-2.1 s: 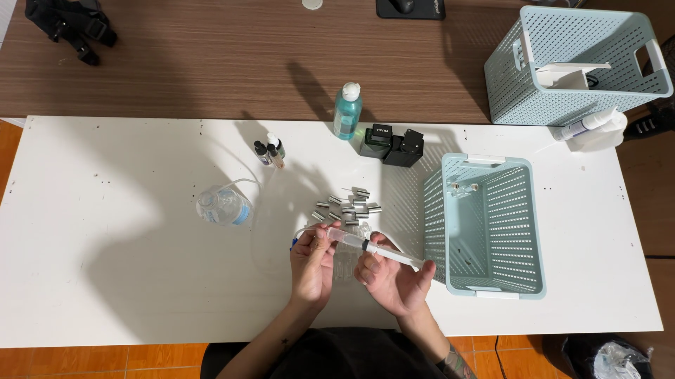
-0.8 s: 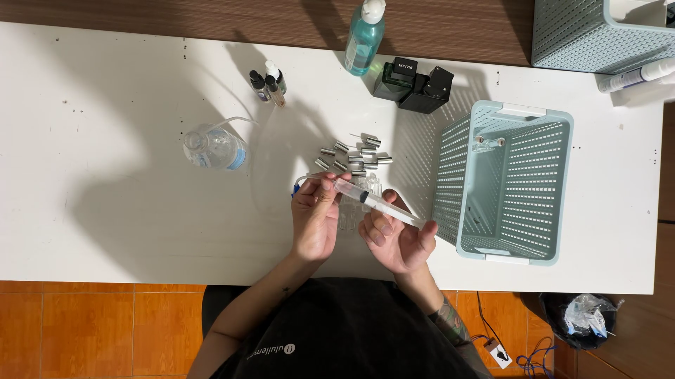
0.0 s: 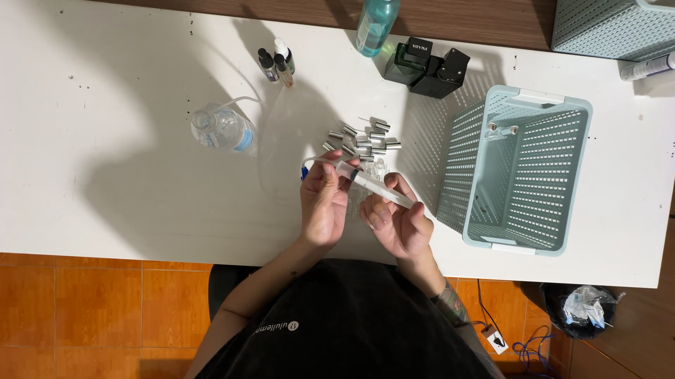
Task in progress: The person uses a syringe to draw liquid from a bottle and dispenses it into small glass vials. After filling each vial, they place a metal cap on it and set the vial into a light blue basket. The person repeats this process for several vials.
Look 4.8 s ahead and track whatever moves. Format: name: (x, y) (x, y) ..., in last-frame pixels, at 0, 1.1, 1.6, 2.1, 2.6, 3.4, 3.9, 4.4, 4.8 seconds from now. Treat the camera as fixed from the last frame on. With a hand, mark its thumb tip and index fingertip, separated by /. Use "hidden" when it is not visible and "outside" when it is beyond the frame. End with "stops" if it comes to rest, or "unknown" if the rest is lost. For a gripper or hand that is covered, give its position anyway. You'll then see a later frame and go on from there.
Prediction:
clear plastic syringe: (366, 181) (357, 183) (376, 193) (380, 204) (378, 214) (371, 237) stops
clear tube with blue clamp: (304, 173) (311, 178) (307, 212) (309, 216) (296, 215) (289, 216) (284, 215) stops
left hand: (330, 166)/(337, 159) (333, 174)/(361, 161) (377, 222)/(369, 230) (373, 212)/(368, 218) (382, 221)/(377, 218) (379, 244)/(356, 242) (375, 243)/(347, 242) stops
right hand: (424, 207)/(390, 184) (386, 202)/(378, 191) (402, 188)/(382, 181) (387, 206)/(388, 194) (384, 215)/(392, 217) (385, 240)/(386, 244) (392, 240)/(398, 249) (400, 242)/(406, 249) (407, 240)/(414, 249)

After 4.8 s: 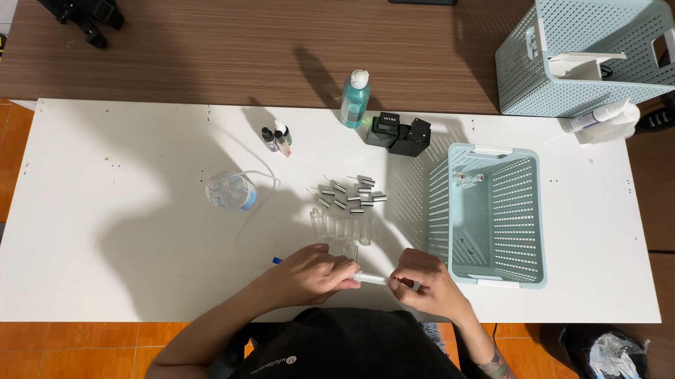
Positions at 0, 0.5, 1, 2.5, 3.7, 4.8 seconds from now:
clear plastic syringe: (360, 277) (361, 252) (368, 250) (383, 236) (398, 225) (427, 183)
clear tube with blue clamp: (276, 260) (282, 253) (291, 255) hidden hidden (336, 227)
left hand: (359, 284)/(335, 279) (359, 261)/(356, 253) (363, 259)/(367, 245) (358, 249)/(365, 237) (353, 243)/(356, 240) (346, 234)/(339, 206)
right hand: (388, 278)/(396, 286) (390, 263)/(394, 250) (372, 252)/(369, 245) (373, 242)/(369, 222) (388, 232)/(391, 201) (423, 189)/(422, 170)

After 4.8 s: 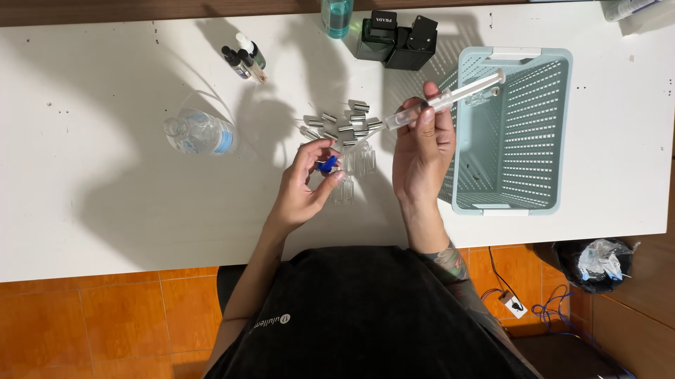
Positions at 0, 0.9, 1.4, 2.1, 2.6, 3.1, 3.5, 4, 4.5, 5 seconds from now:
clear tube with blue clamp: (327, 165) (315, 166) (319, 170) (326, 174) (338, 182) (336, 183) (338, 184) (339, 184) (338, 180) (336, 176)
left hand: (339, 172)/(328, 141) (321, 176)/(320, 155) (320, 181)/(317, 152) (315, 182)/(320, 172) (330, 190)/(334, 178) (327, 190)/(332, 180) (329, 191)/(333, 181) (330, 193)/(335, 182) (328, 191)/(335, 172) (329, 187)/(334, 170)
right hand: (429, 112)/(428, 87) (428, 112)/(450, 77) (430, 113)/(448, 81) (429, 116)/(458, 78) (458, 99)/(435, 79) (451, 99)/(433, 86) (453, 98)/(435, 86) (455, 98)/(436, 84) (459, 97)/(440, 77) (444, 103)/(428, 63)

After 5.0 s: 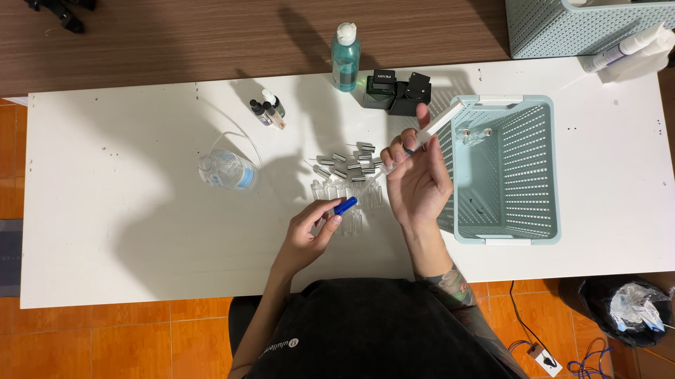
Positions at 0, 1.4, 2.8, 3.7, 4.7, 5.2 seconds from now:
clear plastic syringe: (420, 139) (417, 139) (377, 159) (435, 154) (348, 217) (350, 217)
clear tube with blue clamp: (345, 205) (352, 210) (331, 217) (330, 230) (324, 230) (323, 228)
left hand: (338, 216)/(343, 200) (346, 219)/(350, 202) (351, 197)/(356, 195) (352, 214)/(361, 228) (289, 213)/(309, 210) (300, 215)/(316, 213)
right hand: (436, 139)/(421, 108) (433, 140)/(420, 112) (387, 162)/(366, 136) (450, 158)/(434, 119) (328, 236)/(323, 219) (328, 230)/(325, 222)

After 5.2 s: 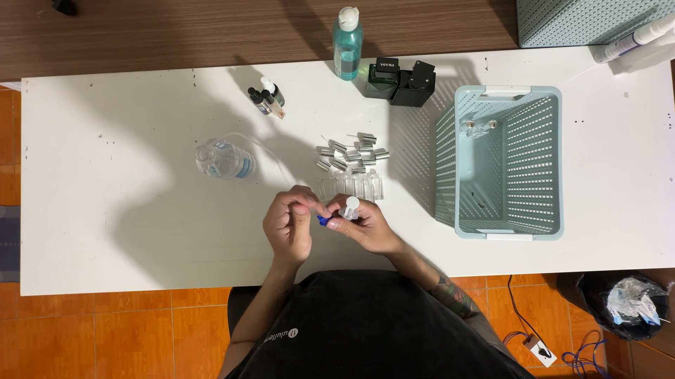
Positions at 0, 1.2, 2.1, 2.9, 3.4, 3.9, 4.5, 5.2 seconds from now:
clear plastic syringe: (350, 208) (352, 212) (351, 207) (358, 210) (360, 206) (359, 201) (399, 194) (423, 198)
clear tube with blue clamp: (323, 220) (324, 219) (325, 219) (331, 220) (334, 220) (339, 221) (308, 197) (283, 179)
left hand: (299, 207)/(316, 205) (316, 209)/(318, 205) (321, 207)/(324, 201) (326, 211)/(330, 206) (337, 211)/(339, 206) (340, 210)/(341, 202) (289, 201)/(299, 192) (294, 178)/(282, 163)
right hand: (328, 221)/(324, 213) (323, 227)/(325, 210) (322, 220)/(323, 209) (330, 218)/(330, 215) (335, 213)/(339, 216) (340, 212)/(341, 212) (397, 200)/(390, 183) (408, 230)/(428, 192)

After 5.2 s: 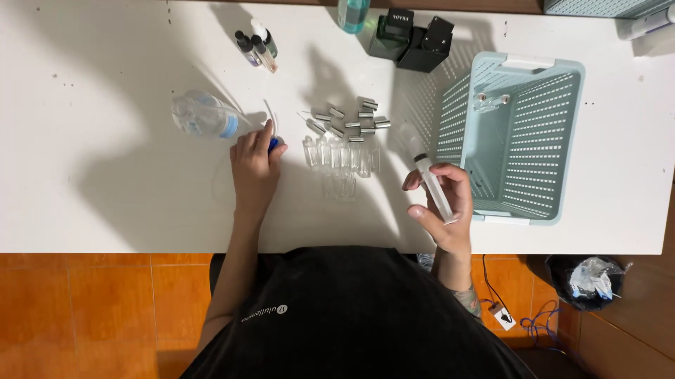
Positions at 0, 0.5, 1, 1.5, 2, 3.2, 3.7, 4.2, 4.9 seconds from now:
clear plastic syringe: (428, 177) (420, 181) (418, 184) (432, 191) (455, 188) (443, 169) (440, 171) (440, 168) (434, 166)
clear tube with blue clamp: (273, 143) (274, 165) stops
small clear glass vial: (328, 186) (326, 184) (316, 184) (328, 177) (351, 166) (358, 171) stops
left hand: (285, 143)/(272, 124) (343, 191)/(324, 169) (333, 192)/(322, 173) (330, 186)/(340, 167) (361, 172)/(363, 143) (364, 175)/(367, 149) stops
right hand: (409, 210)/(434, 171) (422, 236)/(420, 172) (431, 241)/(413, 168) (477, 253)/(426, 180) (550, 235)/(454, 176) (540, 179)/(440, 156) (535, 182)/(437, 158) (536, 178)/(436, 157) (519, 172)/(435, 154)

